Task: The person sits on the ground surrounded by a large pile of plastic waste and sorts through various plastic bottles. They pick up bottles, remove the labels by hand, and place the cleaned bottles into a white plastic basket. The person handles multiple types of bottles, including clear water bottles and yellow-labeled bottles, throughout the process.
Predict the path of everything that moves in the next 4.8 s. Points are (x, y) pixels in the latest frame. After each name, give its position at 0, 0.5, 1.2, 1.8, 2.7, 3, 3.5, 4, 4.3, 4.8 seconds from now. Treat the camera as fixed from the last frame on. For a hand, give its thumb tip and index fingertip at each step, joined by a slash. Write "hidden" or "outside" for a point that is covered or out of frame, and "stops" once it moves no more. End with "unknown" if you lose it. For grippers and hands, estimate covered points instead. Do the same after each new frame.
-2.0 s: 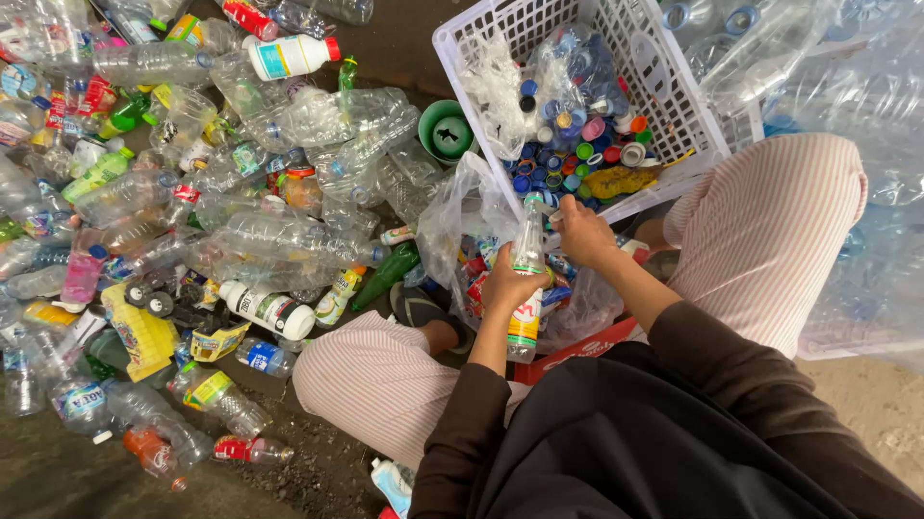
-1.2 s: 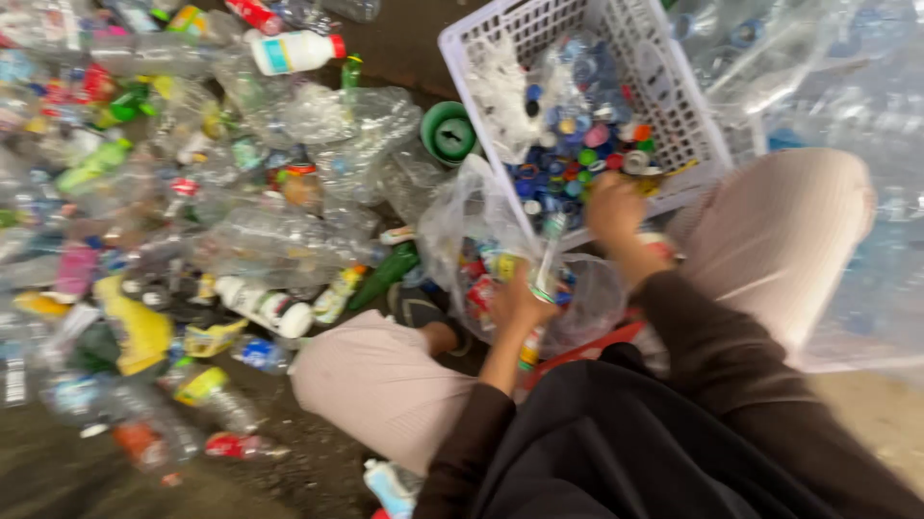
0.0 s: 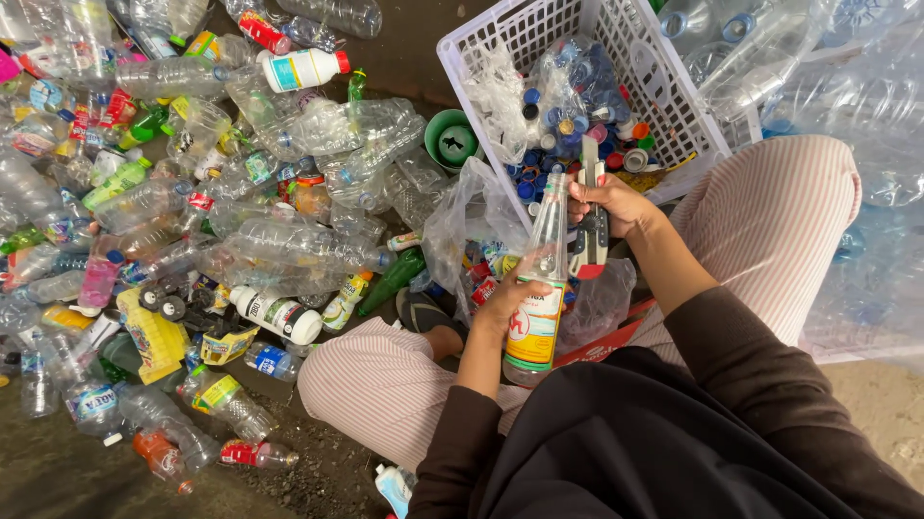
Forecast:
clear long-necked bottle: (541, 281) (524, 282) (450, 254) (431, 246) (413, 248) (401, 252) (403, 251) (410, 255) (422, 256) (439, 257)
yellow, white and green bottle label: (534, 323) (518, 317) (478, 276) (462, 286) (443, 276) (443, 271) (445, 271) (451, 275) (458, 281) (469, 288)
red and white utility knife: (591, 209) (591, 198) (525, 252) (499, 275) (522, 296) (523, 290) (518, 284) (533, 269) (509, 271) (508, 270)
left hand: (558, 288)/(557, 248) (525, 238)/(536, 261) (440, 241)/(429, 238) (448, 236)/(427, 227) (420, 237)/(402, 230) (398, 236)/(391, 230) (394, 239)/(387, 230) (395, 243)/(391, 234) (408, 239)/(403, 228) (427, 239)/(423, 230)
right hand: (566, 187)/(566, 182) (557, 181)/(561, 173) (523, 266)/(524, 246) (488, 279)/(501, 271) (511, 301)/(521, 292) (517, 297)/(524, 283) (511, 294)/(519, 283) (518, 287)/(524, 265) (488, 287)/(493, 271) (499, 286)/(505, 271)

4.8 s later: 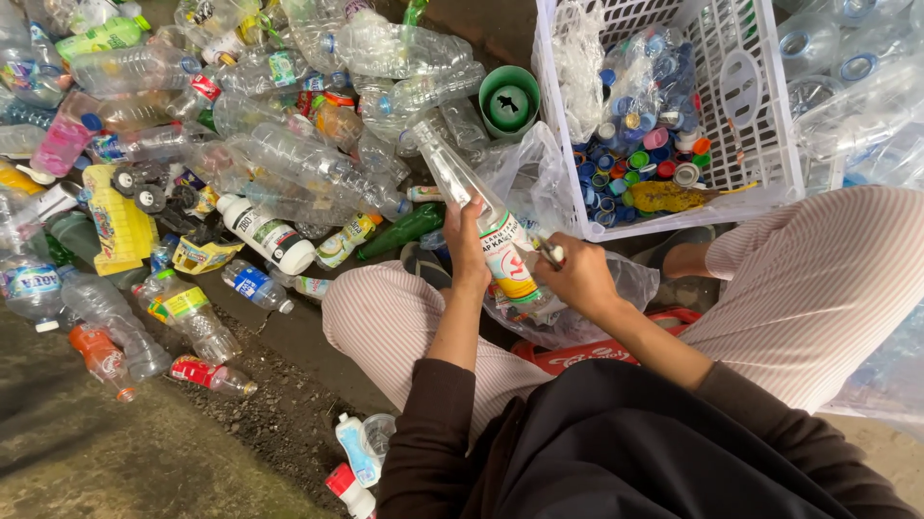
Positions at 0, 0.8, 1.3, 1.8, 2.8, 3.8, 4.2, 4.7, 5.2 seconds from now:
clear long-necked bottle: (484, 221) (490, 234) (495, 214) (511, 176) (499, 189) (518, 175) (490, 196) (440, 204) (452, 186)
yellow, white and green bottle label: (508, 261) (522, 247) (540, 237) (542, 211) (562, 205) (569, 209) (520, 217) (569, 243) (543, 268)
red and white utility knife: (552, 252) (582, 246) (601, 220) (585, 250) (576, 208) (605, 209) (569, 215) (598, 248) (601, 287)
left hand: (479, 199)/(471, 187) (448, 206)/(481, 192) (495, 204)/(481, 189) (489, 206)/(490, 197) (536, 219)/(520, 198) (532, 203)/(520, 192) (516, 188)/(498, 181) (423, 182)/(435, 185) (445, 180)/(435, 164)
right hand: (538, 266)/(547, 252) (560, 231)/(561, 230) (580, 220)/(579, 210) (546, 225)/(559, 216) (539, 214)/(549, 211) (574, 194)/(579, 201) (528, 219)/(535, 205) (570, 258)/(584, 243) (565, 271)/(576, 253)

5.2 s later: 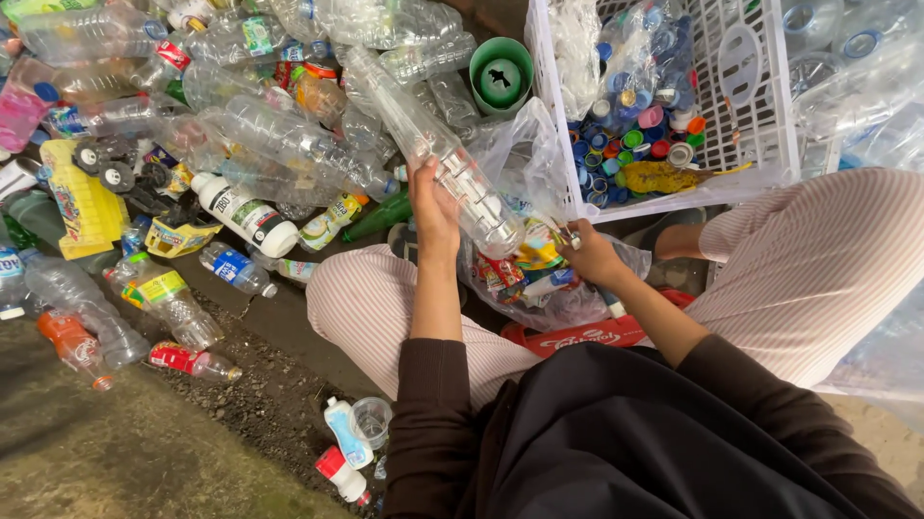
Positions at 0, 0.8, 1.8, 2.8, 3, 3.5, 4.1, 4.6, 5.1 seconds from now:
clear long-necked bottle: (437, 161) (491, 192) (487, 215) (463, 206) (477, 204) (502, 162) (491, 178) (490, 184) (481, 182)
red and white utility knife: (589, 267) (553, 229) (530, 234) (572, 250) (582, 233) (570, 225) (551, 235) (558, 235) (564, 235)
left hand: (430, 155)/(418, 138) (496, 161)/(478, 146) (493, 160)/(487, 181) (408, 137)/(412, 158) (419, 139)/(419, 161) (509, 152)/(488, 138) (515, 164)/(496, 160) (513, 167)/(491, 162) (506, 160)/(489, 161)
right hand: (553, 251)/(564, 232) (538, 236)/(549, 220) (526, 234)/(535, 229) (574, 273)/(572, 262) (551, 246)/(577, 214) (536, 243)/(560, 205) (542, 240)/(554, 235) (533, 238)/(541, 236) (531, 233)/(538, 230)

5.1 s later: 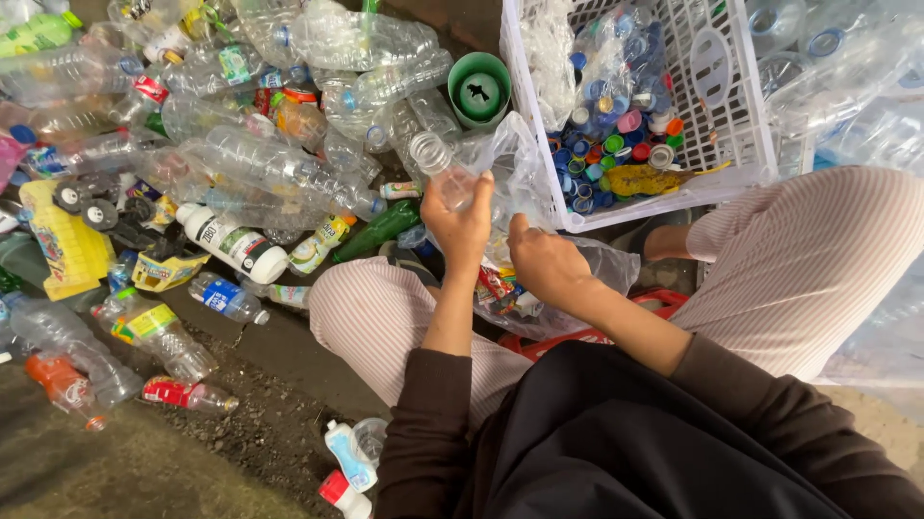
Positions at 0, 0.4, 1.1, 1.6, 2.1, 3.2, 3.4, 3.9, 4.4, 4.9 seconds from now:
clear long-necked bottle: (465, 199) (442, 199) (429, 160) (437, 147) (420, 150) (545, 175) (538, 188) (534, 240) (471, 210) (538, 175)
red and white utility knife: (553, 244) (558, 244) (550, 251) (544, 251) (608, 342) (639, 249) (643, 239) (663, 193) (657, 219) (600, 246)
left hand: (488, 176)/(472, 178) (448, 157)/(421, 160) (456, 167)/(432, 172) (459, 165)/(440, 176) (424, 169)/(413, 167) (540, 218)/(516, 197) (532, 228)/(505, 200) (523, 253)/(514, 240) (454, 229)/(452, 230) (527, 213)/(529, 204)
right hand: (519, 244)/(527, 240) (540, 260)/(546, 253) (526, 254)/(535, 251) (519, 257)/(533, 235) (548, 297)/(555, 302) (563, 226)/(568, 221) (557, 231)/(577, 216) (589, 188)/(614, 177) (601, 213)/(610, 203) (557, 239)/(562, 235)

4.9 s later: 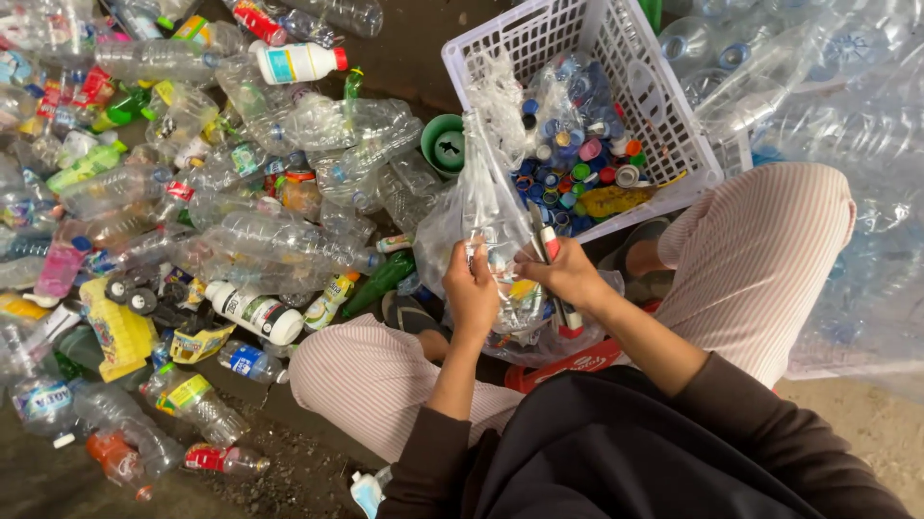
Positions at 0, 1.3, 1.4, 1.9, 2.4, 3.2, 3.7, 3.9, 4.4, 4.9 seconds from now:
clear long-necked bottle: (488, 216) outside outside hidden hidden hidden hidden hidden hidden hidden
red and white utility knife: (554, 271) (642, 84) (645, 76) (597, 216) (538, 257) (567, 276) (553, 271) (560, 270) (555, 277) (568, 271)
large clear ribbed water bottle: (289, 242) (289, 242) (289, 242) (289, 242) (289, 242) (289, 270) (372, 232) (402, 220) (412, 228) (425, 221)
left hand: (482, 250)/(484, 242) (429, 254)/(439, 257) (431, 259)/(436, 257) (453, 274)/(444, 276) (399, 293)/(408, 301) (324, 263)/(340, 283) (456, 229)/(435, 242) (487, 226)/(450, 236) (491, 236)/(455, 244) (500, 222)/(458, 246)
right hand: (514, 270)/(520, 266) outside/(655, 35) outside/(661, 27) (557, 202)/(573, 208) (530, 256)/(538, 249) (550, 276)/(550, 263) (526, 260)/(545, 256) (544, 257)/(554, 254) (540, 267)/(546, 266) (546, 259)/(557, 260)

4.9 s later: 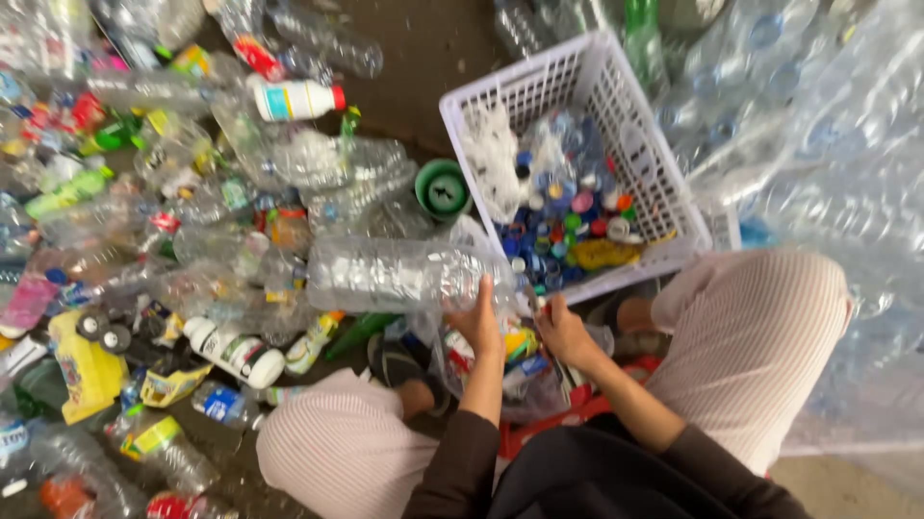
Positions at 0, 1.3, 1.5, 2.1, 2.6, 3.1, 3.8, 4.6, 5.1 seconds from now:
red and white utility knife: (556, 329) (555, 330) (561, 337) (563, 342) (531, 358) (538, 327) (559, 291) (572, 283) (580, 289)
large clear ribbed water bottle: (413, 277) (425, 285) (425, 288) (420, 291) (428, 306) (424, 305) (421, 293) (392, 256) (367, 264)
left hand: (489, 279)/(446, 297) (497, 280)/(466, 285) (496, 281)/(467, 288) (491, 283)/(465, 292) (500, 291)/(474, 300) (491, 289)/(472, 305) (491, 286)/(460, 301) (461, 271)/(448, 273) (434, 264)/(435, 262)
right hand: (535, 316)/(545, 315) (532, 313)/(537, 294) (546, 308)/(547, 294) (536, 319)/(532, 309) (521, 323)/(534, 310) (532, 325)/(538, 304) (531, 286)/(542, 257) (537, 289)/(543, 279) (561, 260)/(552, 258)

